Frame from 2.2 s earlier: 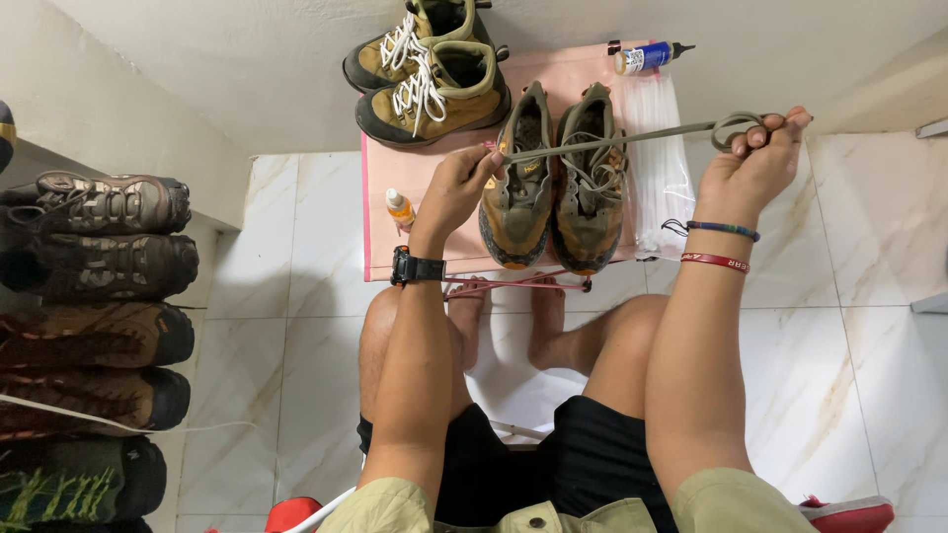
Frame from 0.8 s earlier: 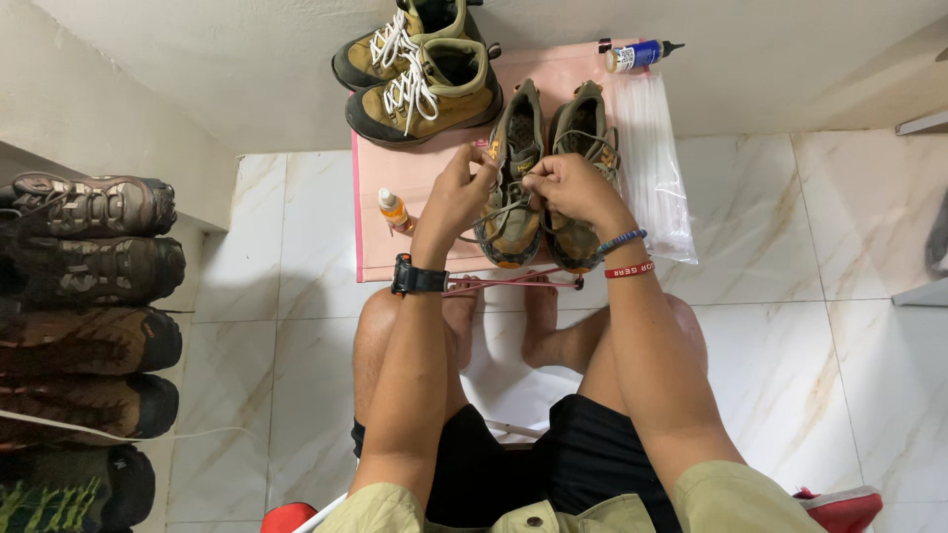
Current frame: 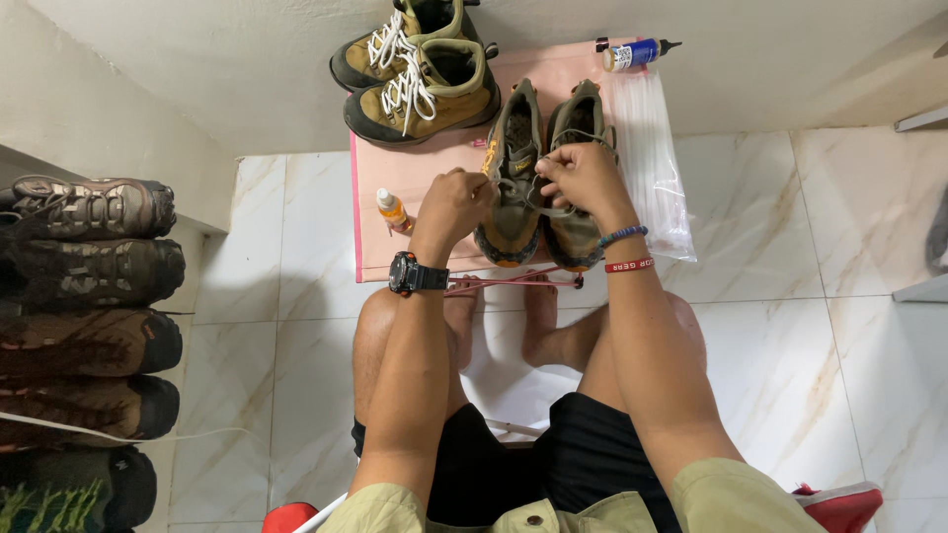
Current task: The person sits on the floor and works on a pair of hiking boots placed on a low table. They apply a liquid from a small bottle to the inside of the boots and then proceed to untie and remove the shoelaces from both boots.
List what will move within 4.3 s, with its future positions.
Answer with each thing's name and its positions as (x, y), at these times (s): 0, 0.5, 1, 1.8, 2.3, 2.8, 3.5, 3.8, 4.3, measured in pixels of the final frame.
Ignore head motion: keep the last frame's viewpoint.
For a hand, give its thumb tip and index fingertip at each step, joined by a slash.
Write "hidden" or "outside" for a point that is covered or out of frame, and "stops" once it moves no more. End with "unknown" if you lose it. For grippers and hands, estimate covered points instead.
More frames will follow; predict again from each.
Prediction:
olive shoelace: (518, 200) (501, 199) (511, 186) (499, 224) (513, 227) (441, 227) stops
left hand: (491, 188)/(483, 204) (470, 192)/(473, 195) (534, 167)/(533, 160) (480, 189)/(481, 188) (497, 207)/(511, 201) (517, 219)/(524, 214) (523, 224)/(520, 220) (523, 213)/(524, 209) (527, 211)/(528, 207)
right hand: (541, 164)/(538, 171) (521, 165)/(518, 171) (521, 140)/(516, 144) (542, 197)/(545, 186) (553, 204)/(546, 195) (547, 204)/(545, 204) (553, 219)/(552, 217) (550, 224)/(546, 222) (542, 222)/(542, 219)

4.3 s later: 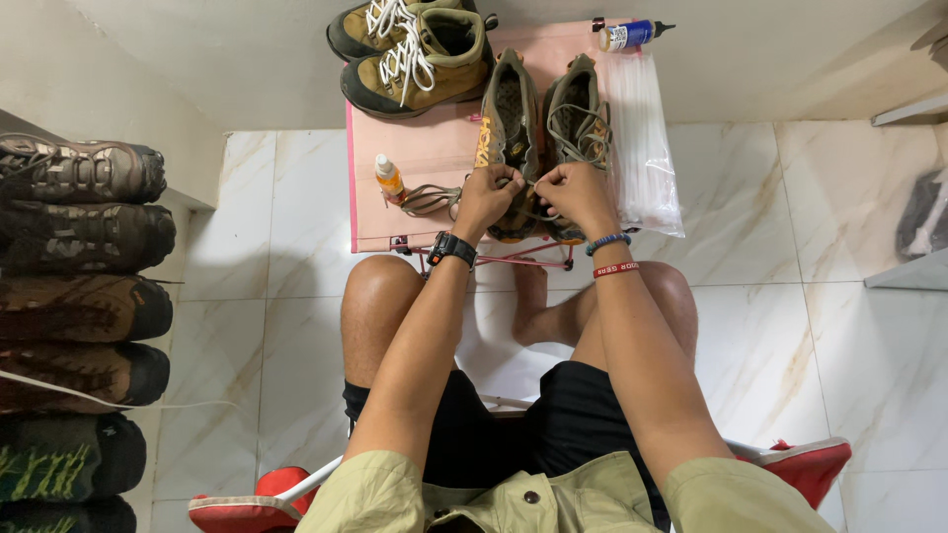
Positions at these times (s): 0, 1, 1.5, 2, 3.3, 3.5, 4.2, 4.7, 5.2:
right hand: (538, 189)/(538, 188) (539, 194)/(540, 189) (539, 189)/(542, 185) (537, 187)/(538, 185) (543, 180)/(538, 179) (547, 187)/(540, 180) (545, 183)/(541, 175) (542, 182)/(536, 174) (549, 148)/(539, 139)

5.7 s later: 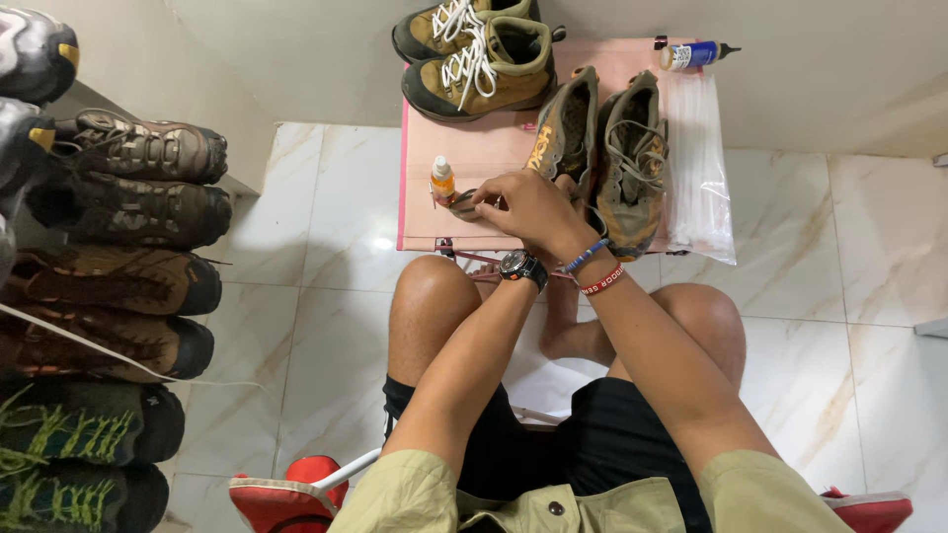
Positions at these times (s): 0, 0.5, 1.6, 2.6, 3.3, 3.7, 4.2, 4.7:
olive shoelace: (468, 204) (547, 184) (506, 195) (537, 187) (507, 188) (504, 185) (560, 216) (558, 214)
left hand: (564, 195)/(553, 191) (556, 173)/(552, 167) (427, 201)/(421, 199) (510, 125)/(515, 113) (583, 164)/(584, 160) (577, 164)/(576, 160) (544, 179)/(554, 179) (525, 173)/(524, 166)
right hand: (481, 206)/(474, 204) (588, 192)/(584, 183) (581, 172)/(573, 163) (583, 183)/(571, 170) (597, 174)/(588, 155) (605, 151)/(598, 142) (621, 162)/(625, 145) (627, 178)/(624, 175)

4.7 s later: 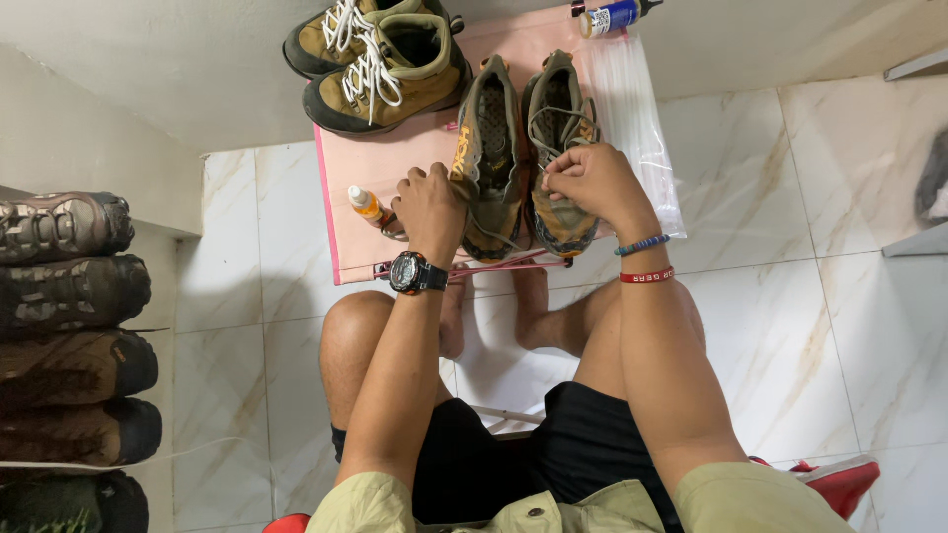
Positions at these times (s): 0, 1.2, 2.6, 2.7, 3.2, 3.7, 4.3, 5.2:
olive shoelace: (486, 231) (423, 218) stops
left hand: (445, 191)/(443, 183) (516, 209)/(514, 209) (494, 200)/(498, 200) stops
right hand: (547, 185)/(546, 179) (521, 185)/(518, 186) (539, 187)/(534, 185) (538, 190)/(533, 188) (539, 210)/(532, 208) (528, 219)/(526, 219) (528, 213)/(524, 220) (526, 208)/(517, 214)

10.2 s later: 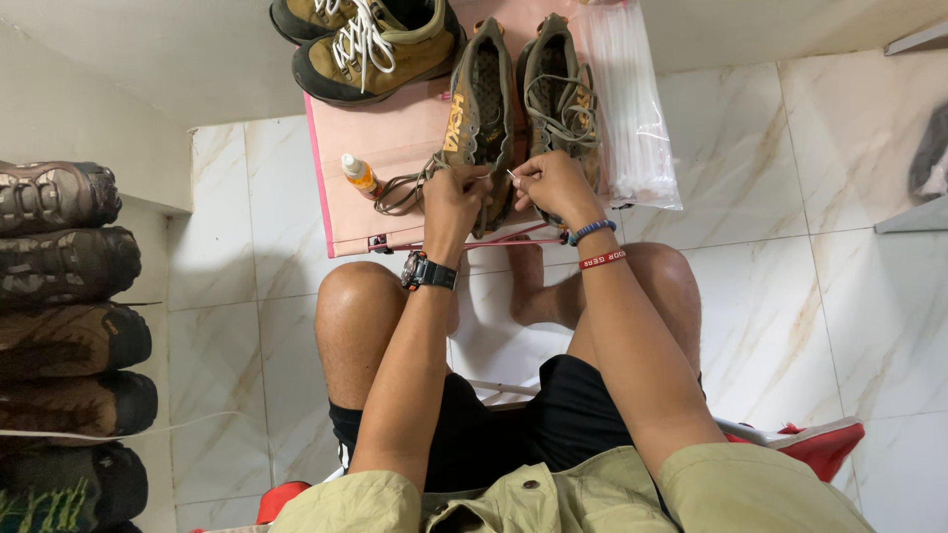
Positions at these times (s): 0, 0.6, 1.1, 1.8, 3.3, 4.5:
left hand: (489, 182)/(491, 170) (500, 190)/(489, 180) (483, 180)/(487, 168) (492, 171)/(488, 165) (496, 181)/(494, 168) (491, 155)/(497, 153)
right hand: (520, 182)/(516, 177) (519, 191)/(511, 181) (544, 175)/(536, 164) (533, 190)/(527, 185) (516, 192)/(513, 187) (511, 184)/(508, 182)

